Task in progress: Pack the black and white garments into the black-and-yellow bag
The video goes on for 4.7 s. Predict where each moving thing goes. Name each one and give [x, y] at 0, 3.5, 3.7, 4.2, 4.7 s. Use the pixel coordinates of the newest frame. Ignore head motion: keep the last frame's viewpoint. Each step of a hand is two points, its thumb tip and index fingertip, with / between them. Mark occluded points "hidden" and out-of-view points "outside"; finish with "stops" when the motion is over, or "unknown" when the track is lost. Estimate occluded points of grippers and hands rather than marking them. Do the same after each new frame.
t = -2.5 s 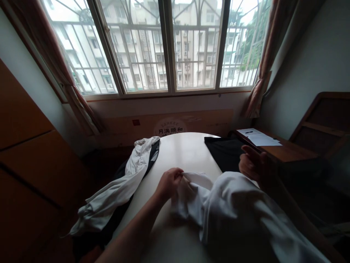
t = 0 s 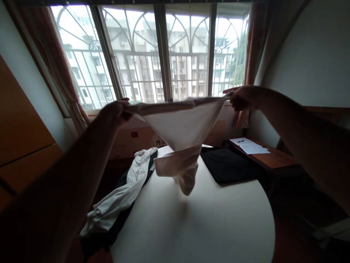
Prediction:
white garment: [179, 139] [126, 176] [128, 183] [135, 183] [135, 183]
right hand: [231, 92]/[226, 97] [153, 155]/[155, 150] [159, 160]/[159, 153] [189, 166]/[186, 161] [210, 164]/[210, 156]

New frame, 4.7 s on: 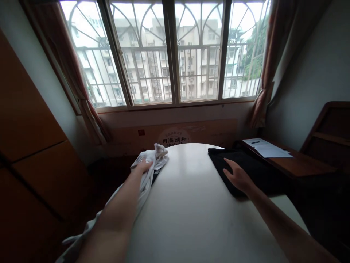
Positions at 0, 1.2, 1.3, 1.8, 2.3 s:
black garment: [249, 169] [206, 196] [208, 199] [216, 217] [205, 224]
left hand: [152, 158]/[145, 155] [191, 175]/[193, 171] [195, 180]/[195, 172] [175, 243]/[190, 238] [203, 197]/[204, 191]
right hand: [224, 170]/[224, 160] [210, 251]/[202, 252] outside [228, 180]/[227, 173] [216, 186]/[217, 182]

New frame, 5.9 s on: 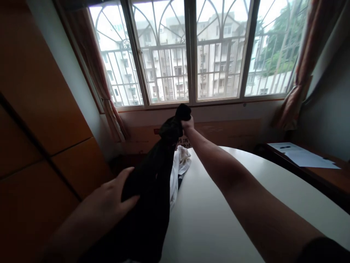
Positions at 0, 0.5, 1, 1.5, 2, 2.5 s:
black garment: [149, 194] [157, 192] [159, 187] [157, 186] [158, 193] [158, 193]
left hand: [138, 191]/[136, 169] [148, 209]/[146, 187] [156, 223]/[158, 195] [157, 223]/[157, 197] [161, 216]/[157, 194] [241, 215]/[232, 195]
right hand: [180, 119]/[182, 118] [199, 162]/[200, 150] unknown

